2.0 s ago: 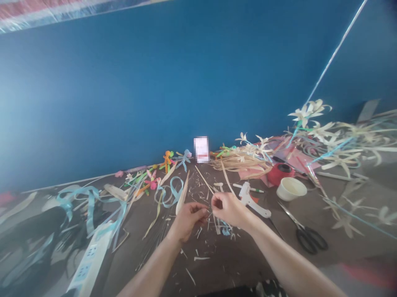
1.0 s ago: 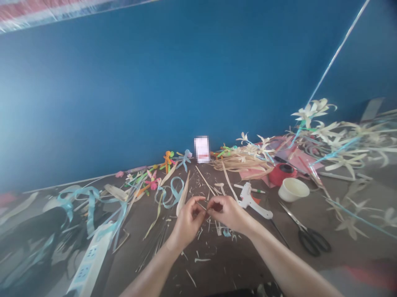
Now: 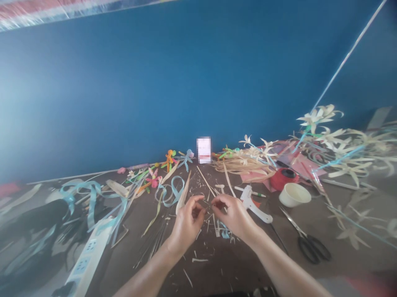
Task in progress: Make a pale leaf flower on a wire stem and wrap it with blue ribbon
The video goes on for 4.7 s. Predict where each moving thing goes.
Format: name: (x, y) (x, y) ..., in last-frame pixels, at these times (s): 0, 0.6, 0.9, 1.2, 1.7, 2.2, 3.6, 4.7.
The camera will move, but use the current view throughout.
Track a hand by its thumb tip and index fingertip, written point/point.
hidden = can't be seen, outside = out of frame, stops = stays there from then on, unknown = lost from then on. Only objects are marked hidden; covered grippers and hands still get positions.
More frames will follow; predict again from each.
left hand: (204, 211)/(205, 198) (205, 209)/(208, 203) (210, 210)/(211, 218) (211, 213)/(211, 218) (211, 213)/(213, 218) (212, 210)/(213, 215) (211, 209)/(215, 209) (209, 212)/(213, 214)

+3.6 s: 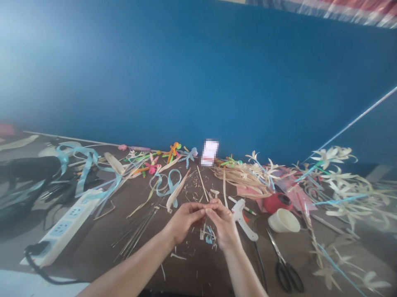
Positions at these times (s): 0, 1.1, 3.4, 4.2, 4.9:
black-handled scissors: (283, 263) (283, 263) hidden (221, 236) (224, 237)
thin pale leaf sliver: (205, 210) (205, 210) (197, 209) (196, 210) (198, 214)
left hand: (207, 210)/(210, 211) (204, 212)/(207, 215) (196, 203)/(195, 207) (196, 211)/(197, 214) (196, 213)/(197, 217)

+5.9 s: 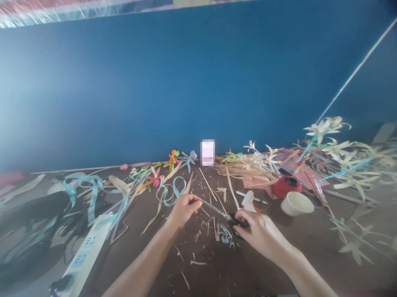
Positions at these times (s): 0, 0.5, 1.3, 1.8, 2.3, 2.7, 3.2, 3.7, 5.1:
black-handled scissors: (229, 219) (227, 214) (225, 215) (282, 225) (293, 229) stops
thin pale leaf sliver: (204, 203) (204, 199) (204, 201) (203, 204) (202, 202) (211, 210) (212, 219) (212, 219) (204, 213)
left hand: (201, 201)/(202, 203) (204, 198)/(204, 200) (203, 202)/(202, 204) (202, 199)/(202, 200) (200, 198)/(202, 200) (210, 207)/(211, 211) (213, 218)/(212, 226) (212, 218)/(212, 224) (203, 214)/(204, 215)
right hand: (239, 226)/(239, 223) (237, 222)/(239, 222) (235, 223)/(236, 221) (282, 230)/(288, 234) (301, 235)/(299, 236) (241, 216)/(235, 211) (216, 220)/(214, 221) (219, 212)/(218, 217) (225, 199)/(227, 198)

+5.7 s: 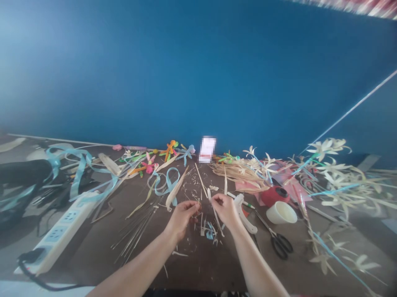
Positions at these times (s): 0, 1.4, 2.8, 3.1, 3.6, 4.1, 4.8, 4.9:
black-handled scissors: (275, 237) (275, 237) (239, 240) (207, 225) (205, 220) stops
small pale leaf petal piece: (209, 194) (199, 198) (197, 194) (193, 193) (191, 191) (192, 191) (194, 193) (194, 194)
left hand: (200, 205)/(200, 206) (200, 203)/(200, 204) (199, 199)/(198, 202) (194, 199)/(194, 201) (192, 198)/(191, 198) (193, 197)/(193, 198) (195, 200)/(194, 202) (195, 200)/(194, 202)
right hand: (213, 199)/(211, 203) (206, 204)/(207, 206) (239, 251)/(238, 250) (206, 237)/(209, 234) (207, 232)/(209, 228) (209, 231)/(210, 229) (210, 232)/(212, 232) (211, 232)/(212, 232)

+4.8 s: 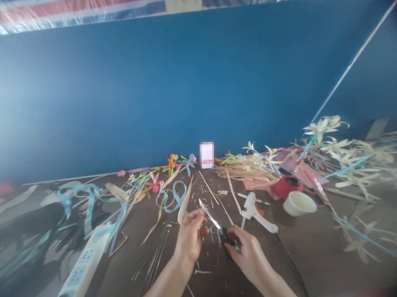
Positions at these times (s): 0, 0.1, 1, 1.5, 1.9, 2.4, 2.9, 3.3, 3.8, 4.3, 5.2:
black-handled scissors: (222, 231) (222, 232) (222, 232) (223, 233) (227, 235) (229, 239) (229, 238) (232, 239) (247, 241) (247, 245) (249, 247)
small pale leaf petal piece: (202, 205) (202, 205) (204, 207) (206, 207) (207, 210) (209, 215) (211, 216) (211, 217) (207, 220) (208, 226) (209, 227)
left hand: (204, 212)/(204, 214) (204, 212)/(205, 214) (207, 215)/(206, 216) (209, 216)/(209, 218) (208, 217)/(210, 221) (209, 223)/(210, 225) (212, 225)/(214, 228) (211, 222)/(212, 226) (200, 223)/(202, 224) (202, 226)/(203, 227) (204, 228)/(205, 229)
right hand: (228, 242)/(230, 242) (228, 242)/(230, 242) (228, 242)/(230, 243) (229, 243)/(230, 243) (228, 240)/(233, 244) (230, 244)/(231, 248) (230, 243)/(233, 247) (231, 243)/(236, 247) (247, 249)/(252, 246) stops

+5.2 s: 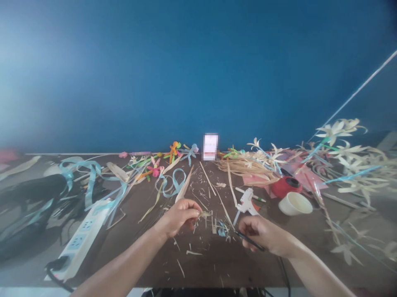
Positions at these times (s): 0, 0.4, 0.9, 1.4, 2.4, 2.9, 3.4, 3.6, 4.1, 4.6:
black-handled scissors: (242, 235) (249, 236) (294, 248) (225, 232) (226, 230) (281, 232) (286, 233) (282, 233) stops
small pale leaf petal piece: (205, 214) (205, 213) (209, 202) (213, 204) (216, 208) (208, 199) (210, 198) (212, 200) (212, 205) (213, 207)
left hand: (200, 213)/(201, 214) (201, 213)/(200, 213) (206, 208)/(204, 207) (213, 209)/(213, 211) (216, 214)/(215, 216) (208, 206)/(207, 205) (208, 203)/(208, 204) (211, 204)/(210, 204) (212, 208)/(213, 207) (213, 209)/(215, 209)
right hand: (241, 238)/(245, 237) (245, 239)/(251, 239) (286, 249)/(290, 248) (225, 239)/(227, 239) (223, 236)/(229, 240) (282, 238)/(287, 240) (291, 241)/(300, 244) (279, 222)/(281, 223) (216, 208)/(214, 206) (215, 205)/(214, 205)

